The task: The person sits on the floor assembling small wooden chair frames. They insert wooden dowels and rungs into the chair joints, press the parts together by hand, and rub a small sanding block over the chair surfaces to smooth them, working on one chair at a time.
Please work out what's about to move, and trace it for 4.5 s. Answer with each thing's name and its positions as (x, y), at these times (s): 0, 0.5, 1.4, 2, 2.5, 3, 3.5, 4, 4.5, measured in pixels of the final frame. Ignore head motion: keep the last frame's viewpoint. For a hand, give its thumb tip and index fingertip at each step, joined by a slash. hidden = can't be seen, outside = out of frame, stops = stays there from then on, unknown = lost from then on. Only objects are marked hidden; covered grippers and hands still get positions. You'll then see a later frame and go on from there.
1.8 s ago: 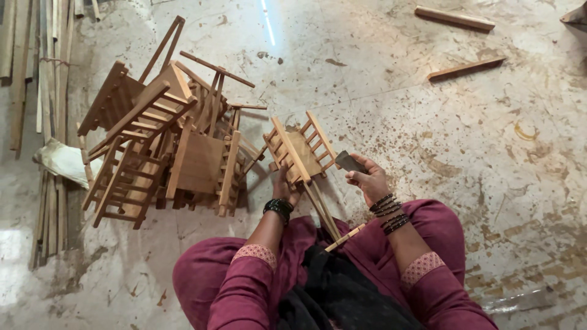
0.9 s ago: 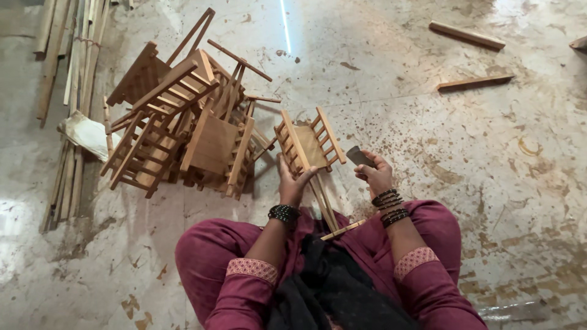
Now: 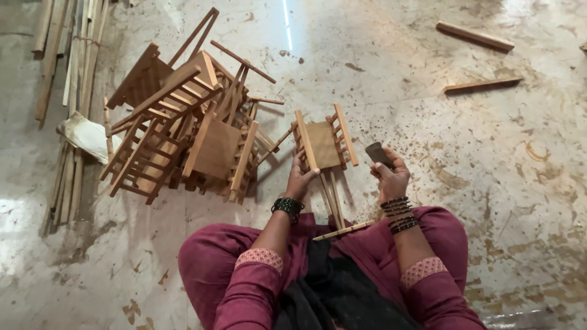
small folded piece of sandpaper: (379, 155) (366, 158) (338, 177) (341, 181) (347, 178) (341, 182) (334, 180) (340, 184) (346, 181)
left hand: (323, 164)/(310, 138) (325, 171)/(305, 145) (341, 185)/(332, 161) (335, 179)/(332, 162) (336, 185)/(341, 178) (328, 186)/(329, 175) (333, 188)/(332, 177) (330, 185)/(330, 180) (336, 188)/(335, 185)
right hand: (377, 160)/(384, 144) (368, 167)/(370, 150) (349, 187)/(345, 173) (348, 181)/(344, 168) (347, 181)/(344, 172) (346, 187)/(343, 173) (346, 186)/(339, 173) (337, 187)/(333, 177) (340, 187)/(339, 182)

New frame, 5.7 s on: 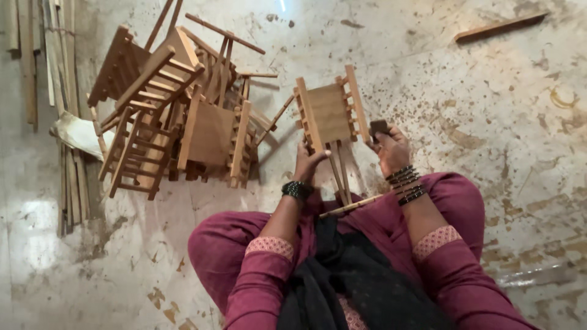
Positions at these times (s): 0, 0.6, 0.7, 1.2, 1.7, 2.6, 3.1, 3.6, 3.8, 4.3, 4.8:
small wooden frame with slatted sides and T-shaped handle: (329, 113) (338, 103) (348, 106) (394, 140) (427, 177) (422, 155) (421, 172) (382, 175) (352, 160) (331, 136) (278, 135)
small folded piece of sandpaper: (379, 129) (380, 152) (376, 162) (357, 185) (427, 203) (450, 155) (462, 131) (403, 120) (355, 95) (335, 84) (272, 144)
left hand: (331, 152)/(315, 127) (301, 142)/(308, 140) (300, 138)/(313, 134) (352, 143)/(376, 149) (393, 188)/(401, 178) (394, 166)/(406, 178) (412, 194)/(402, 179) (420, 221)/(424, 207) (393, 196)/(400, 185) (378, 227)/(374, 151) (290, 172)/(320, 124)
right hand: (376, 124)/(374, 114) (379, 149)/(379, 147) (372, 160)/(372, 157) (367, 185)/(366, 180) (433, 205)/(421, 200) (448, 110)/(431, 100) (450, 131)/(450, 119) (398, 123)/(398, 109) (360, 101)/(353, 90) (335, 81)/(326, 72) (277, 135)/(266, 135)

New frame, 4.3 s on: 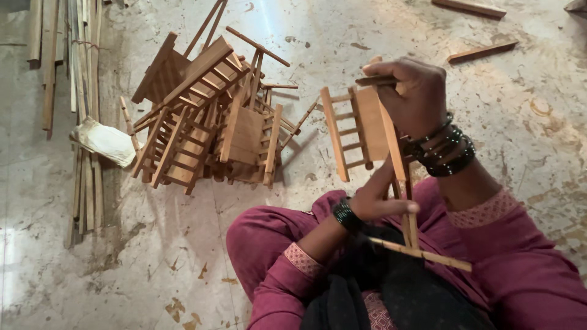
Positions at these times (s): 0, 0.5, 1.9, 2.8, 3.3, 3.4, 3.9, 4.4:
small wooden frame with slatted sides and T-shaped handle: (371, 126) (320, 128) (332, 138) (323, 143) (324, 144) (319, 142) (321, 147) (320, 149)
small folded piece of sandpaper: (376, 81) (323, 131) (344, 149) hidden hidden hidden hidden hidden
left hand: (415, 210)/(405, 141) (332, 162)/(350, 123) (312, 139)/(345, 134) (311, 141)/(324, 114) (311, 140)/(317, 113) (310, 141)/(309, 113) (317, 144)/(319, 117) (323, 146)/(322, 118)
right hand: (375, 78)/(370, 69) (326, 124)/(319, 122) (355, 149)/(347, 139) (333, 141)/(331, 119) (349, 158)/(335, 140) (348, 164)/(336, 142) (354, 143)/(344, 122) (359, 152)/(351, 132)

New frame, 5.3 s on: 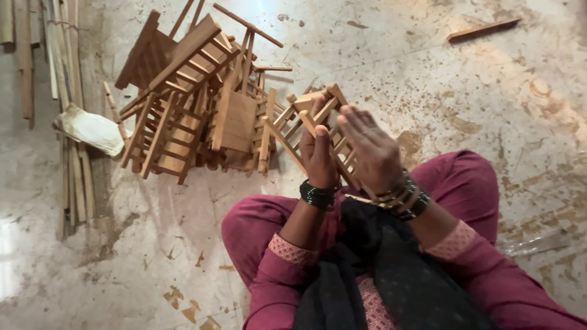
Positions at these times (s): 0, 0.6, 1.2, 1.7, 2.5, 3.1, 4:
small folded piece of sandpaper: hidden hidden hidden hidden (326, 117) (330, 112) (356, 164)
left hand: (319, 128)/(318, 98) (317, 126)/(308, 102) (330, 128)/(329, 98) (318, 129)/(332, 105) (303, 149)/(339, 118) (307, 148)/(342, 110) (316, 142)/(334, 97)
right hand: (358, 132)/(345, 116) (368, 140)/(358, 119) (356, 141)/(346, 122) (335, 151)/(329, 133) (344, 141)/(334, 127) (348, 139)/(341, 124) (360, 175)/(354, 166)

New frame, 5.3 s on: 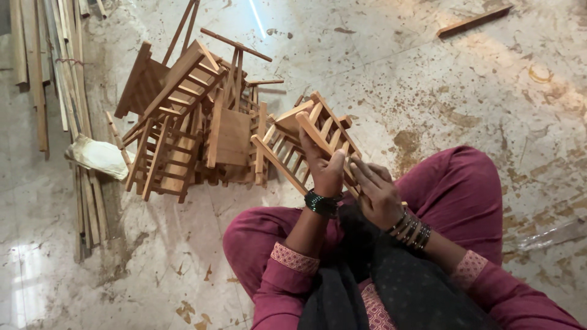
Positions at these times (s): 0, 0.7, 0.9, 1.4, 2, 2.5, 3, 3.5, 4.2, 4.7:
small folded piece of sandpaper: (349, 165) (358, 158) (351, 168) (353, 169) (353, 148) (349, 164) (346, 155) (343, 145) (347, 131) (341, 126)
right hand: (365, 188)/(355, 162) (360, 178)/(356, 155) (365, 183)/(354, 161) (367, 184)/(355, 167) (355, 179)/(355, 149) (360, 175)/(347, 159) (375, 148)/(365, 131) (349, 161)/(343, 140) (362, 147)/(353, 129) (344, 144)/(340, 123)

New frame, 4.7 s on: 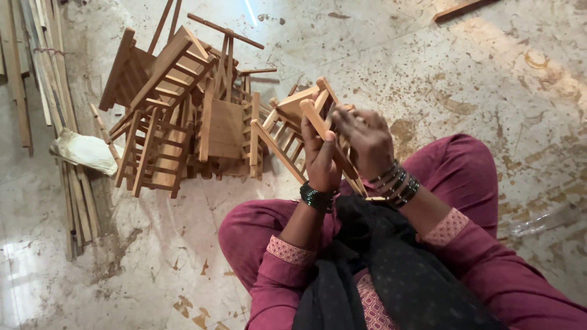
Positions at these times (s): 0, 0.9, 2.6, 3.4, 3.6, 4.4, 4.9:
small folded piece of sandpaper: (337, 115) (356, 171) hidden (339, 99) (329, 128) (361, 162) (324, 107)
left hand: (330, 135)/(309, 106) (337, 136)/(309, 105) (332, 147)/(294, 110) (337, 152)/(299, 112) (334, 154)/(295, 112) (311, 139)/(311, 100) (341, 134)/(309, 97)
right hand: (340, 133)/(336, 111) (368, 175)/(357, 166) unknown

